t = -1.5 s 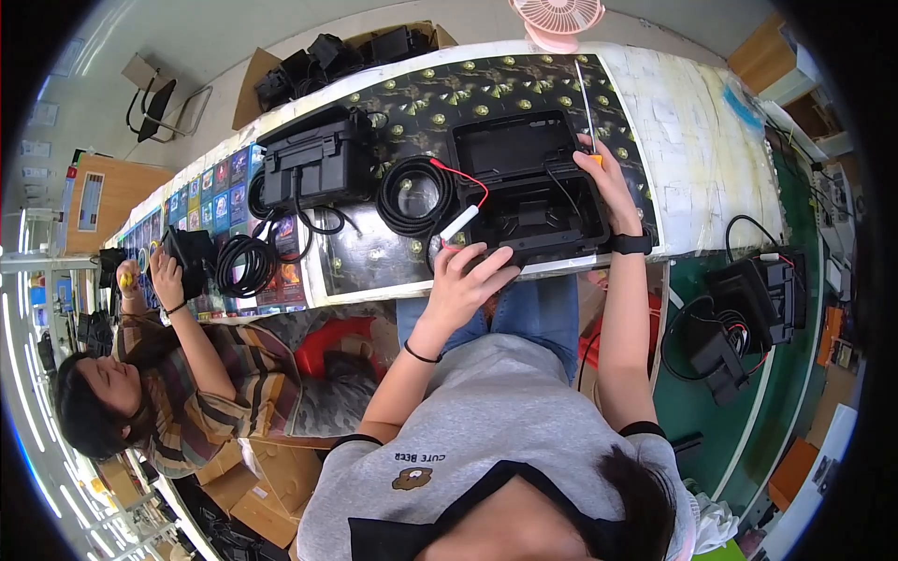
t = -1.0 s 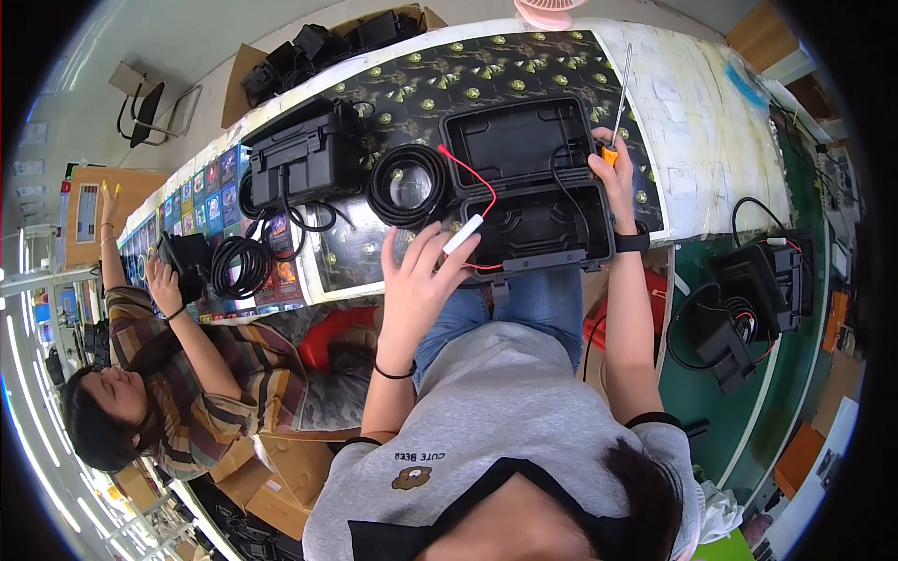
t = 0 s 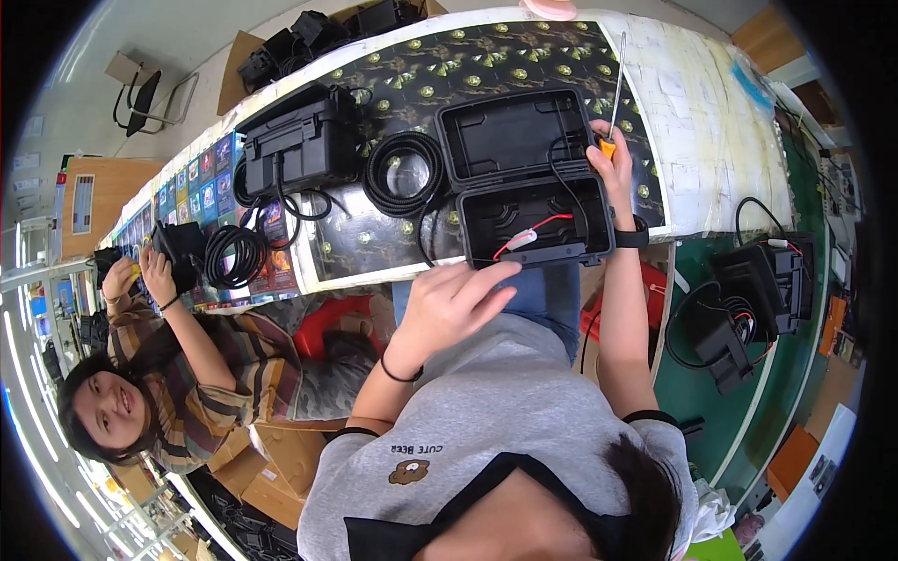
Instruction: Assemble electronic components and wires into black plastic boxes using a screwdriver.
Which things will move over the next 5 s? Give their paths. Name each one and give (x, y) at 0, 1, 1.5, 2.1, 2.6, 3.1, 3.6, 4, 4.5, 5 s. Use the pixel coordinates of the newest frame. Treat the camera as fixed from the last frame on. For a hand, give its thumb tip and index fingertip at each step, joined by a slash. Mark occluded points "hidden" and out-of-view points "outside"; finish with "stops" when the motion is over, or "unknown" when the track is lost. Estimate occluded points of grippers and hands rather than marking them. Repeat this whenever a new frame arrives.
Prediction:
yellow-handled screwdriver: (610, 130) (611, 132) (625, 136) (664, 142) (651, 156) (648, 156) (644, 152) (644, 152) (645, 154) (637, 155)
red wire with white fuse holder: (521, 240) (521, 232) (509, 217) (507, 222) (507, 233) (501, 232) (502, 235) (503, 241) (507, 234) (483, 246)
left hand: (509, 292)/(512, 253) (532, 274)/(520, 241) (510, 264)/(517, 230) (508, 260)/(518, 222) (501, 257)/(507, 246) (499, 260)/(501, 234) (492, 263)/(505, 226) (497, 268)/(501, 236) (496, 269)/(513, 225) (482, 268)/(461, 245)
right hand: (588, 145)/(589, 124) (589, 147)/(590, 123) (594, 158)/(600, 124) (642, 134)/(641, 96) (633, 143)/(624, 123) (632, 145)/(620, 123) (630, 140)/(618, 121) (630, 142)/(617, 124) (628, 144)/(617, 126) (620, 145)/(609, 128)

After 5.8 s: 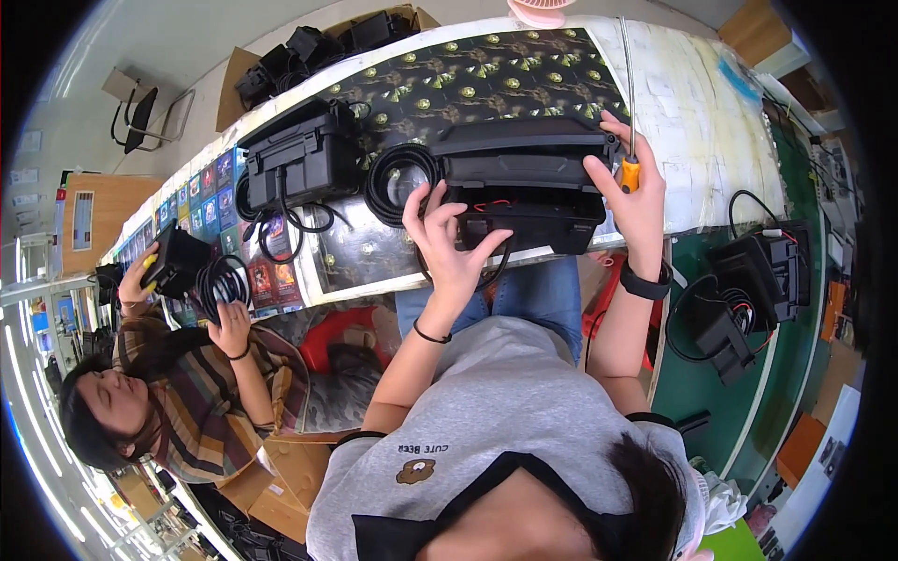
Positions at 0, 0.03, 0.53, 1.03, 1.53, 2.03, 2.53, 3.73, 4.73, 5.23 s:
yellow-handled screwdriver: (631, 151) (631, 151) (623, 145) (622, 144) (638, 160) (615, 182) (616, 175) (568, 82) (570, 86) (605, 144)
black hinged plastic box: (523, 182) (523, 182) (523, 179) (520, 178) (521, 176) (520, 159) (520, 156) (518, 154) (524, 154) (520, 138)
left hand: (507, 230)/(460, 202) (508, 229)/(461, 200) (503, 204)/(459, 184) (501, 205)/(467, 180) (497, 195)/(466, 177) (499, 183)/(470, 160) (497, 182)/(468, 158) (492, 174)/(465, 153) (529, 142)/(525, 91) (517, 142)/(509, 60)
right hand: (585, 158)/(603, 128) (585, 157)/(603, 128) (579, 152)/(600, 125) (577, 154)/(596, 125) (604, 152)/(613, 141) (575, 193)/(587, 159) (579, 179)/(593, 145) (562, 94)/(568, 76) (563, 97)/(568, 85) (597, 142)/(586, 124)

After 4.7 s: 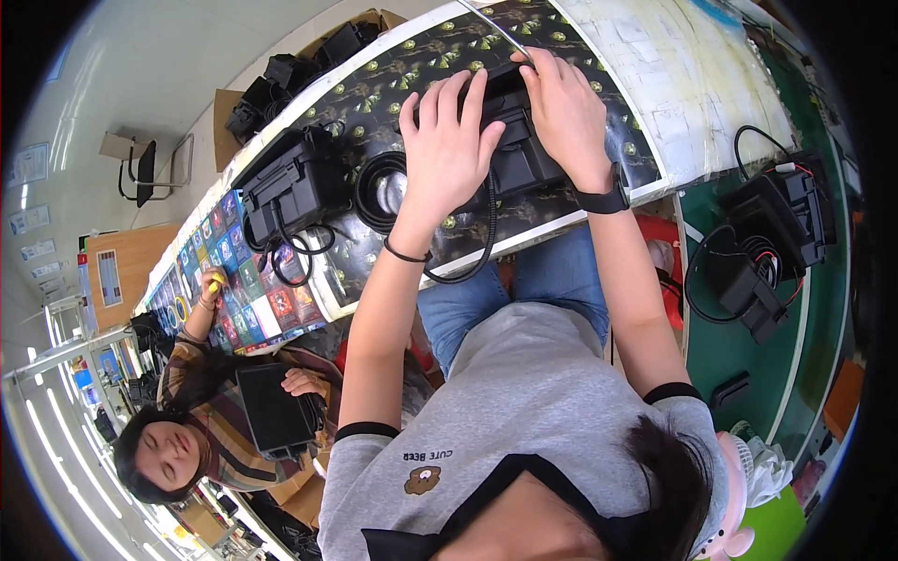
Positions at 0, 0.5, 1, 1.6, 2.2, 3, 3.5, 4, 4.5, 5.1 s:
yellow-handled screwdriver: (528, 56) (581, 108) (573, 110) (587, 135) (568, 167) (548, 173) (527, 163) (514, 163) (520, 162) (527, 175)
black hinged plastic box: (498, 137) (492, 121) (479, 115) (469, 104) (453, 84) stops
coiled black cable: (382, 191) (382, 191) (382, 191) (386, 187) (400, 192) stops
left hand: (500, 124)/(482, 73) (490, 125)/(462, 46) (484, 125)/(458, 42) (484, 103)/(434, 40) (456, 97)/(405, 30) (450, 69)/(409, 30) (422, 61)/(400, 40) (411, 64)/(400, 44) unknown
right hand: (524, 69)/(526, 56) (571, 108)/(557, 91) (564, 107)/(552, 87) (580, 146)/(578, 114) (572, 193)/(569, 137) (562, 200)/(549, 151) (544, 192)/(530, 146) (544, 205)/(523, 154) (549, 203)/(526, 151) (527, 200)/(514, 154)

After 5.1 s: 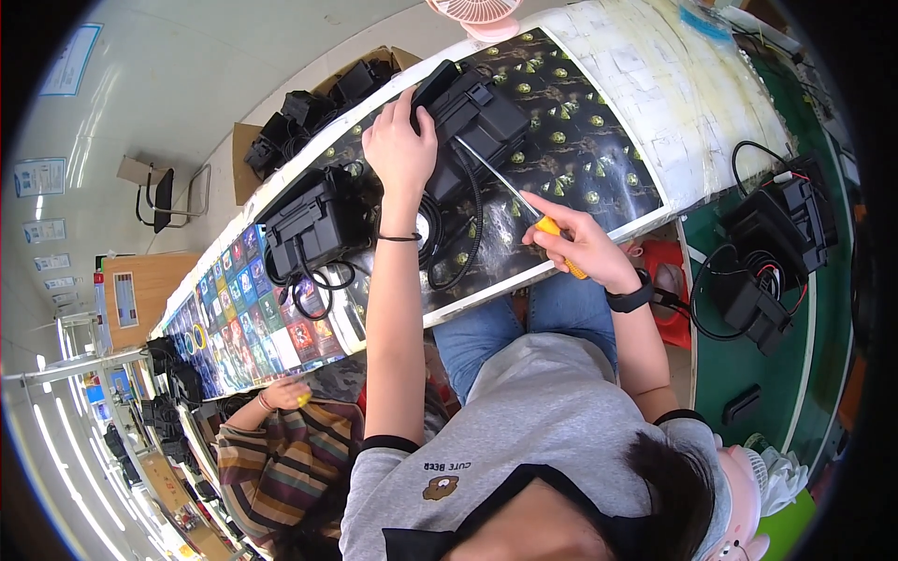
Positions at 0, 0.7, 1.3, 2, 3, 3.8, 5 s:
yellow-handled screwdriver: (533, 212) (511, 210) (509, 235) (606, 179) (534, 220) (568, 207) (793, 248)
black hinged plastic box: (466, 126) (460, 131) (454, 137) (473, 171) (473, 216) (490, 211) (354, 211)
left hand: (420, 109)/(410, 90) (408, 117)/(400, 96) (400, 127)/(393, 103) (405, 176)/(402, 151) (473, 162)/(457, 149) (502, 174)/(491, 147) (374, 228)/(353, 205)
right hand: (535, 235)/(521, 192) (542, 251)/(521, 197) (516, 251)/(497, 221) (584, 198)/(587, 164) (474, 266)/(517, 216) (502, 248)/(549, 205) (765, 237)/(786, 245)

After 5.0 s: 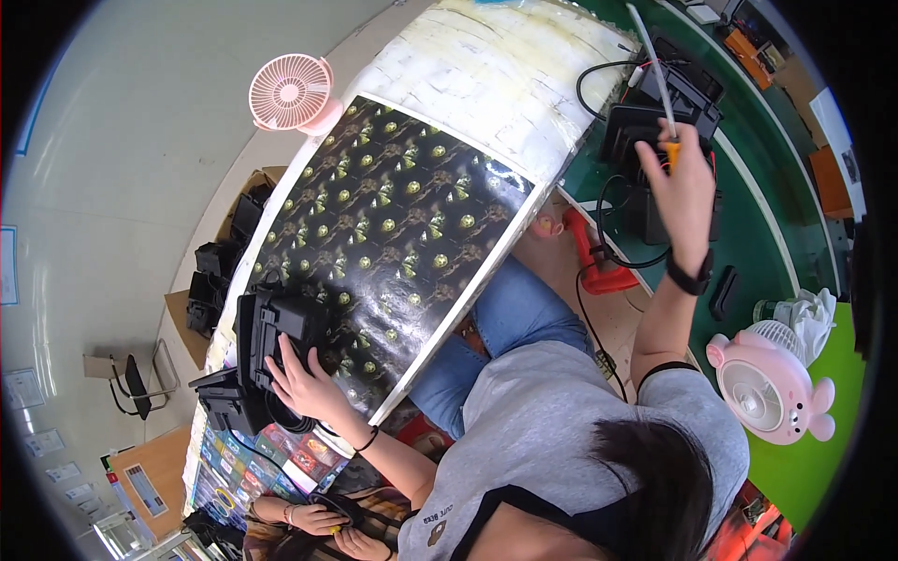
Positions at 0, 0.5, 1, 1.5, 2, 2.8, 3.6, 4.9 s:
yellow-handled screwdriver: (672, 133) (662, 157) (622, 114) (414, 250) (510, 155) (490, 204) (497, 210) (497, 221)
black hinged plastic box: (283, 341) (280, 348) (267, 352) stops
black hinged plastic box: (652, 175) (646, 177) (547, 148) (403, 246) (416, 234) (415, 262) (420, 264) (413, 266)
coiled black cable: hidden hidden hidden (407, 229) (422, 229) (430, 266) (291, 331) (333, 342)
red wire with white fuse holder: hidden hidden hidden (387, 249) (387, 262) (406, 308) (371, 325) (430, 282)
left hand: (311, 345)/(284, 334) (305, 359)/(300, 352) (345, 329)/(333, 315) (447, 301)/(386, 268) (462, 296)/(427, 292) (435, 332)/(408, 317) (317, 348)/(278, 362) (440, 326)/(432, 301)
right hand: (640, 145)/(664, 135) (637, 199)/(663, 164) (557, 140)/(595, 124) (413, 286)/(417, 250) (484, 172)/(503, 167) (476, 239)/(486, 215) (487, 246)/(496, 220) (485, 258)/(493, 230)

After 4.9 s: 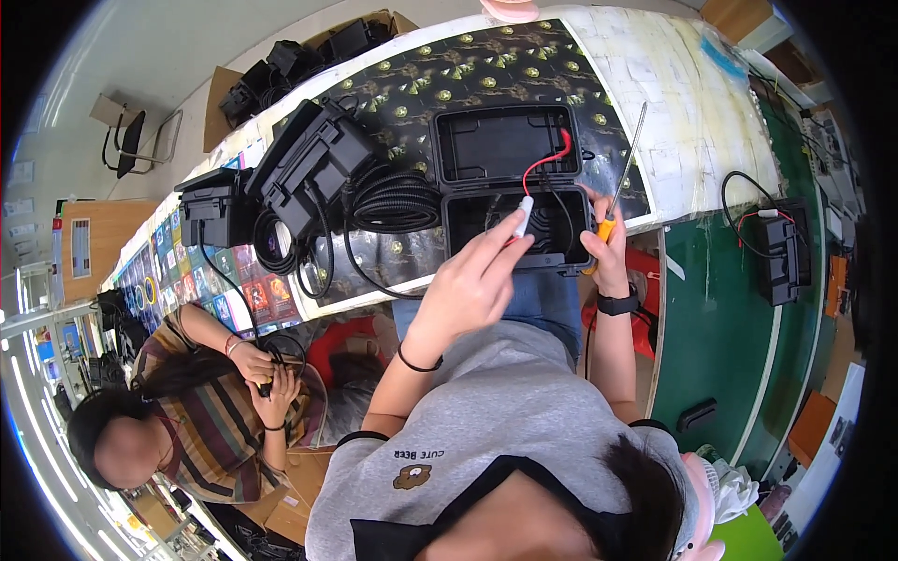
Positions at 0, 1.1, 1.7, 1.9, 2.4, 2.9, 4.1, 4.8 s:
yellow-handled screwdriver: (610, 213) (604, 216) (605, 215) (605, 216) (603, 215) (625, 171) (657, 144) (653, 149)
red wire with white fuse holder: (523, 215) (524, 225) (489, 236) (489, 236) (492, 243) (494, 250) (502, 232) (498, 234)
left hand: (506, 260)/(521, 233) (495, 244)/(512, 230) (455, 280)/(447, 272) (466, 272)/(464, 258) (473, 264)/(479, 245) (484, 285)/(497, 258) (487, 262)/(501, 240) (548, 274)/(575, 259)
right hand: (580, 234)/(598, 216) (575, 240)/(591, 220) (576, 239)/(591, 218) (576, 239)/(593, 219) (576, 242)/(592, 218) (610, 157)/(612, 167) (593, 145)/(638, 145) (594, 148)/(637, 150)

